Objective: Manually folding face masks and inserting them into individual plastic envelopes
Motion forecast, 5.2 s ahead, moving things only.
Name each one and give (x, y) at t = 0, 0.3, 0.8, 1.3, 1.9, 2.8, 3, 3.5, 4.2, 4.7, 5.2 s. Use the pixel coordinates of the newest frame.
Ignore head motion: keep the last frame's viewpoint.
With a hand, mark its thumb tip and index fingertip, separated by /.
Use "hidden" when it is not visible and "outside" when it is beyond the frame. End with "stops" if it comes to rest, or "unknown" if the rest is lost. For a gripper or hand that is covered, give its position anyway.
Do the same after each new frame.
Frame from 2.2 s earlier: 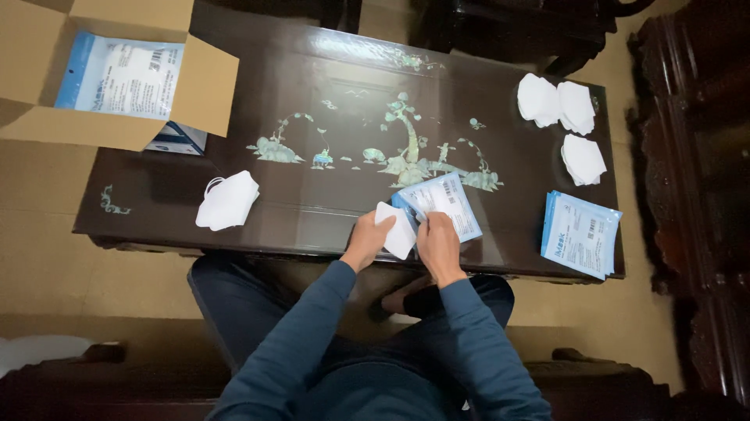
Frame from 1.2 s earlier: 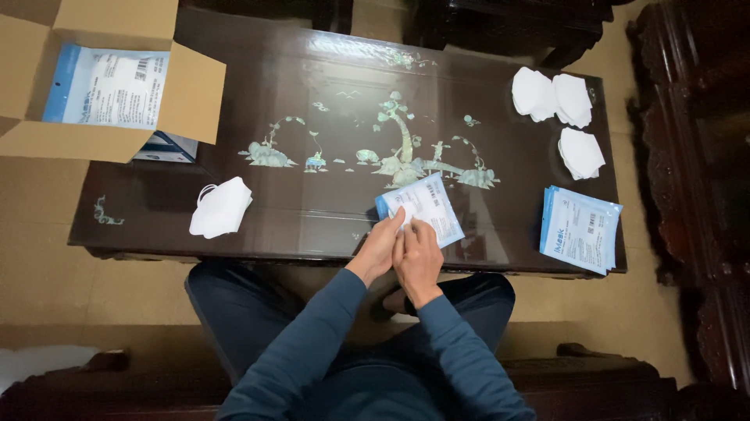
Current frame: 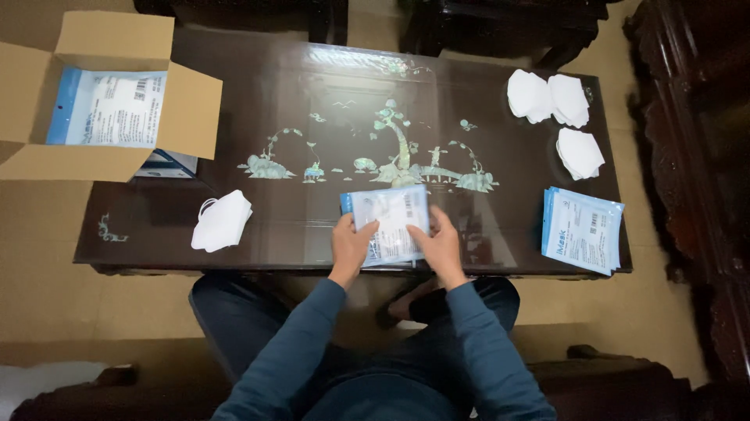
blue and white plastic envelope: (387, 225) (377, 219) (379, 219) (482, 210) (501, 212) stops
white face mask: (221, 220) (221, 220) (221, 220) (221, 220) (221, 220) (227, 220) (227, 220) (220, 221) (207, 215) (340, 236) (368, 204)
left hand: (376, 226)/(365, 222) (375, 232)/(367, 207) (345, 223)/(332, 194) (325, 218)/(317, 202) (325, 219)/(316, 204) (230, 231)/(203, 223) (228, 228)/(203, 221) (198, 225)/(195, 225) (193, 225)/(193, 219) (323, 229)/(321, 227) (361, 221)/(357, 218)
right hand: (407, 226)/(433, 208) (380, 227)/(386, 204) (368, 230)/(376, 209) (474, 218)/(480, 197) (417, 223)/(425, 200) (405, 222)/(419, 204) (405, 222)/(419, 203) (404, 222)/(419, 204) (404, 222)/(419, 203) (386, 221)/(382, 203) (375, 224)/(374, 222)

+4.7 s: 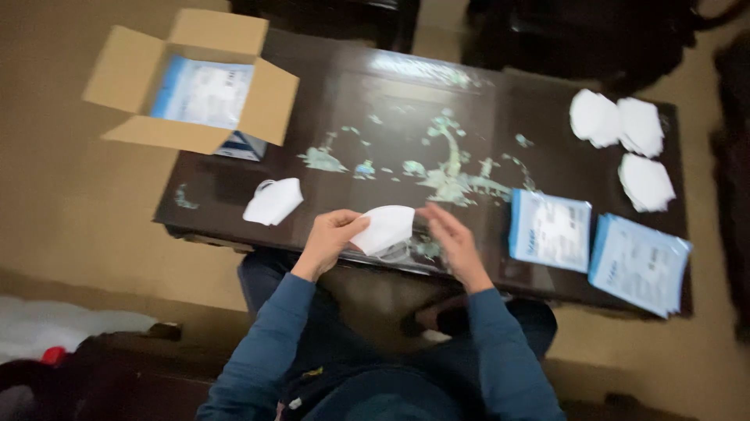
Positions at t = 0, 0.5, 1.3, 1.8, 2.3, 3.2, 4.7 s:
blue and white plastic envelope: (550, 230) (550, 230) (550, 230) (551, 226) (549, 227) (463, 217) (447, 229)
white face mask: (383, 229) (413, 205) (407, 222) (396, 222) (397, 225) (411, 231) hidden
left hand: (368, 221)/(366, 219) (403, 221)/(399, 218) (407, 215)/(402, 214) (395, 221)/(394, 220) (397, 222)/(390, 221) (411, 227)/(415, 225) (437, 218)/(445, 235)
right hand: (429, 221)/(428, 204) (417, 224)/(417, 222) (418, 221)/(422, 218) (516, 210)/(531, 203) (513, 226)/(525, 220) (435, 238)/(442, 220) (427, 242)/(427, 240)

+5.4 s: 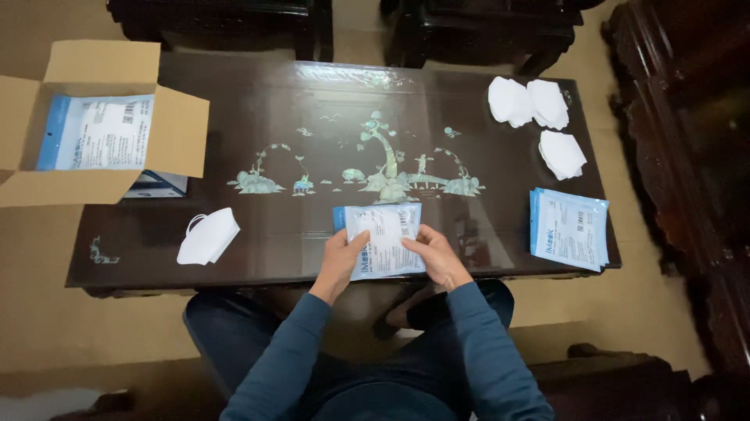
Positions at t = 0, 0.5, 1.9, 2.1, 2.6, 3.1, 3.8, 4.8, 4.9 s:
blue and white plastic envelope: (380, 240) (383, 242) (381, 235) (380, 235) (370, 252) (360, 226) (451, 220) (461, 217) (461, 217)
white face mask: (209, 236) (209, 236) (209, 236) (209, 236) (209, 236) (209, 236) hidden (218, 237) (225, 234)
left hand: (374, 232)/(370, 235) (367, 238)/(324, 216) (376, 231)/(365, 223) (367, 228)/(362, 225) (351, 229)/(348, 216) (362, 238)/(362, 214) (319, 231)/(312, 213) (216, 246)/(199, 230) (219, 247)/(205, 236)
right hand: (397, 241)/(401, 231) (391, 246)/(396, 239) (388, 242)/(394, 236) (388, 241)/(391, 243) (393, 253)/(410, 222) (373, 240)/(370, 215) (450, 222)/(461, 204) (367, 245)/(370, 224) (370, 243)/(373, 221)

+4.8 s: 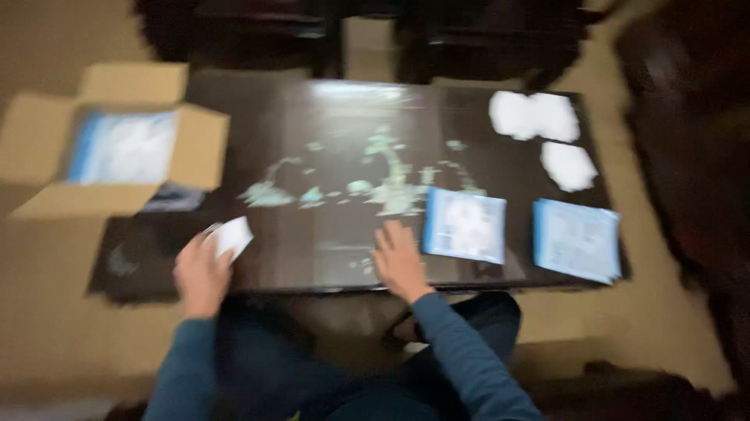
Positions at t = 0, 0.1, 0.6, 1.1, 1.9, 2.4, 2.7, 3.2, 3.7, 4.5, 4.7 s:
white face mask: (231, 239) (237, 236) (246, 236) (245, 237) (351, 232) (350, 228) (352, 228) (349, 233) (362, 233) stops
left hand: (231, 250)/(215, 234) (233, 251)/(220, 240) (236, 255)/(225, 239) (223, 249)/(217, 251) (329, 227)/(350, 228) (350, 230)/(334, 221) (351, 235)/(344, 220) (356, 246)/(353, 239) (371, 260)/(371, 252) (343, 239)/(344, 241) (344, 239)/(345, 240)
right hand: (374, 252)/(378, 231) (377, 249)/(380, 229) (378, 250)/(384, 229) (378, 251)/(383, 230) (377, 252)/(375, 241) (370, 238)/(396, 218) (367, 250)/(373, 227) (371, 243)/(378, 221) (370, 240)/(373, 237) (425, 226)/(449, 213) (434, 221)/(449, 217)

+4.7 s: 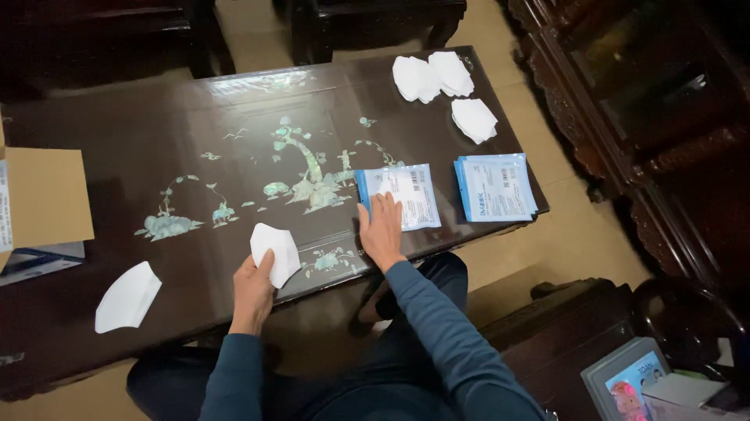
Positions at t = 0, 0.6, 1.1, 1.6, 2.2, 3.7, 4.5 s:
blue and white plastic envelope: (397, 198) (400, 200) (389, 203) (363, 213) (347, 219) (300, 239) (293, 245)
white face mask: (275, 253) (275, 254) (278, 253) (327, 241) (327, 237) hidden hidden
left hand: (269, 252)/(272, 252) (270, 253)/(271, 253) (273, 253)/(277, 253) (331, 237)/(326, 236) (325, 234)/(333, 237) (288, 246)/(285, 243) (288, 252)/(265, 237)
right hand: (358, 208)/(373, 199) (368, 214)/(382, 201) (365, 228)/(368, 212) (353, 231)/(356, 229) (336, 245)/(341, 242) (316, 239)/(318, 229) (302, 244)/(328, 206)

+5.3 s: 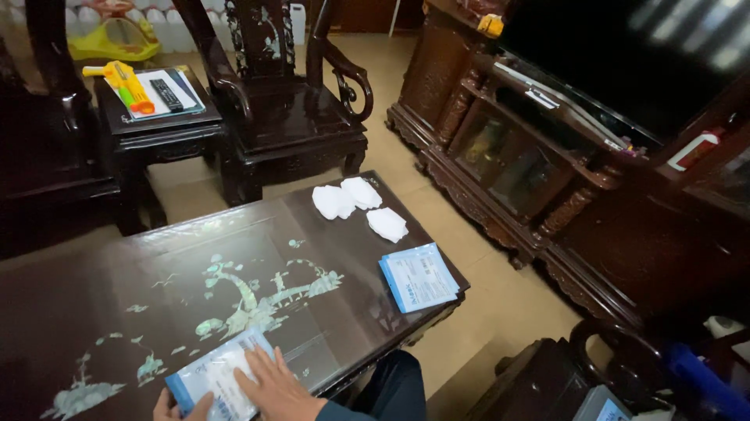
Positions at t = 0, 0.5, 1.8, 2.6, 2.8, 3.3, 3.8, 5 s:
blue and white plastic envelope: (229, 380) (232, 340) (323, 291) (327, 294) stops
white face mask: outside outside outside outside (211, 392) (236, 352) (247, 390) (237, 388)
left hand: (214, 385)/(168, 394) (221, 367)/(183, 342) outside outside (205, 394)/(198, 396) (240, 372)/(232, 368) (230, 388)/(232, 373) (236, 372)/(232, 380)
right hand: (252, 410)/(238, 364) (255, 363)/(245, 347) (305, 317)/(304, 299) (238, 385)/(243, 341) (225, 403)/(225, 396) (248, 370)/(247, 366) (250, 372)/(253, 365) (311, 315)/(320, 306)

